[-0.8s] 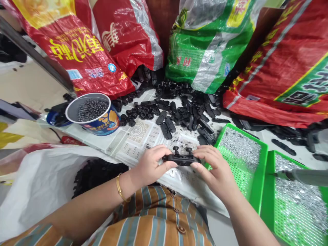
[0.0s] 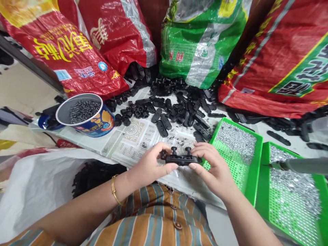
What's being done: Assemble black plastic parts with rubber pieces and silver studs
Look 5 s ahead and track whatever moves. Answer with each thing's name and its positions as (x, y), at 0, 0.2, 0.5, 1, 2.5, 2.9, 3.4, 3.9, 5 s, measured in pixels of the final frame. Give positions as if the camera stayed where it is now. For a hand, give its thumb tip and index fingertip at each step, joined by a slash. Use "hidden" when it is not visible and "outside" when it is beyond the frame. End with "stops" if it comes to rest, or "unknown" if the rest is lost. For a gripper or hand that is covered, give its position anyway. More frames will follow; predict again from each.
black plastic wheeled assembly: (181, 159) (184, 163) (191, 161) (196, 160) (192, 158) (193, 157) (193, 159) (194, 159) (189, 164)
grey electric screwdriver: (307, 166) (307, 166) (307, 166) outside (322, 143) (312, 162) (299, 163) (302, 182) (301, 164)
left hand: (175, 165)/(172, 153) (179, 168)/(183, 163) (188, 167)/(185, 166) (202, 159)/(196, 161) (195, 157)/(191, 159) (196, 155)/(192, 158) (196, 158)/(192, 161) (197, 159)/(194, 161) (193, 158)/(189, 154)
right hand: (190, 165)/(192, 160) (189, 167)/(193, 163) (228, 170)/(236, 158) outside (307, 139)/(276, 131) outside/(280, 142) (315, 163)/(258, 146) (285, 180)/(243, 167) (282, 159)/(251, 147)

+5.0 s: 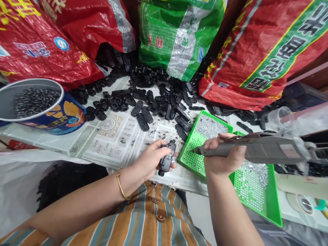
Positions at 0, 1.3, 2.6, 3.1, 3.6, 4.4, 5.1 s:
black plastic wheeled assembly: (168, 156) (170, 161) (193, 140) (177, 137) (176, 141) (177, 145) (175, 146)
grey electric screwdriver: (256, 149) (243, 152) (259, 127) (271, 151) (256, 145) (252, 153) (241, 153)
left hand: (171, 151)/(168, 147) (175, 156)/(172, 152) (185, 153)/(181, 148) (170, 147)/(167, 149) (168, 148)/(166, 151) (172, 151)/(170, 152) (173, 152)/(170, 153)
right hand: (243, 146)/(220, 137) (261, 152)/(219, 143) (207, 129)/(212, 132) (250, 144)/(233, 136) (236, 139)/(221, 134) outside/(248, 136) (259, 152)/(220, 147)

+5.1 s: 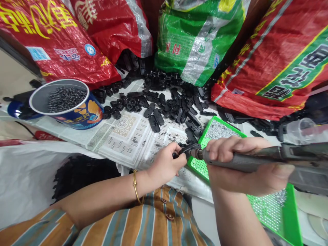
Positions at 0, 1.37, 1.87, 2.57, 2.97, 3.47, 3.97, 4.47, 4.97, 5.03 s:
black plastic wheeled assembly: (187, 150) (195, 153) (196, 158) (143, 145) (112, 120) (130, 127) (141, 133) (143, 136) (144, 133) (144, 133)
small black plastic socket piece: hidden hidden hidden hidden (135, 109) (137, 127) (148, 132) (149, 136) stops
left hand: (185, 155)/(182, 156) (185, 164)/(184, 162) (183, 166)/(182, 164) (141, 145)/(146, 144) (106, 115)/(115, 117) (130, 126)/(135, 125) (142, 133)/(146, 132) (141, 134)/(146, 135) (145, 139)/(147, 137) (146, 140)/(147, 137)

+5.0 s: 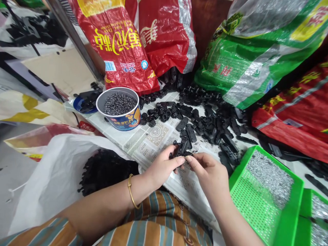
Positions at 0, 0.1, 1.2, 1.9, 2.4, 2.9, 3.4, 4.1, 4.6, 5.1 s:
black plastic wheeled assembly: (181, 150) (181, 150) (181, 154) (181, 155) (182, 154) (181, 158) (183, 156) (185, 159) (181, 159) (181, 159)
small black plastic socket piece: (187, 155) (187, 155) (187, 157) (187, 160) (188, 159) (188, 160) (188, 159) (192, 160) (188, 158) (187, 157)
right hand: (187, 158)/(190, 162) (187, 158)/(191, 164) (188, 163)/(191, 152) (188, 166)/(190, 156) (191, 159)/(191, 169) (191, 165)/(189, 151) (187, 163)/(191, 160) (190, 165)/(194, 156) (188, 161)/(191, 155) (192, 167)/(187, 151)

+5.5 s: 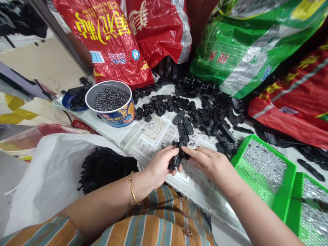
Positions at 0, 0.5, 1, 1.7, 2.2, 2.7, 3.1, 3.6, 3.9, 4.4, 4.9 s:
black plastic wheeled assembly: (178, 155) (184, 153) (214, 167) (263, 209) (265, 209) (271, 211) (271, 212) (269, 210) (267, 210) stops
small black plastic socket piece: (184, 153) (190, 153) (216, 166) (266, 209) (270, 211) (279, 215) (281, 216) (279, 215) (278, 214) stops
left hand: (180, 150)/(181, 154) (185, 149)/(187, 149) (218, 165)/(215, 165) (271, 206)/(257, 205) (275, 207)/(260, 207) (282, 210)/(265, 211) (288, 212)/(272, 213) (288, 213)/(275, 215) (286, 212)/(274, 214) (285, 212)/(270, 212) (288, 214)/(272, 214)
right hand: (190, 160)/(183, 148) (186, 155)/(192, 153) outside outside outside unknown

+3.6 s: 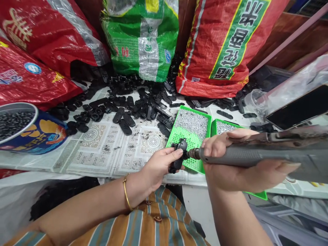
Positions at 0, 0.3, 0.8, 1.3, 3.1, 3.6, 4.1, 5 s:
grey electric screwdriver: (264, 152) (256, 153) (251, 154) (254, 159) hidden hidden hidden hidden
green and clear woven sack: (142, 37) (142, 37) (142, 37) (142, 37) (142, 37) outside outside outside
bunch of small black wheel pieces: (123, 84) (123, 84) (123, 84) (123, 84) hidden hidden (133, 75) (129, 92)
left hand: (185, 150)/(185, 157) (184, 150)/(185, 156) (184, 151)/(184, 156) (185, 151)/(185, 157) (129, 79)/(129, 84) (142, 78)/(132, 40) (139, 43)/(133, 12) (123, 55)/(117, 38)
right hand: (299, 159)/(236, 138) (299, 164)/(234, 139) (297, 163)/(234, 139) (274, 166)/(225, 153) unknown

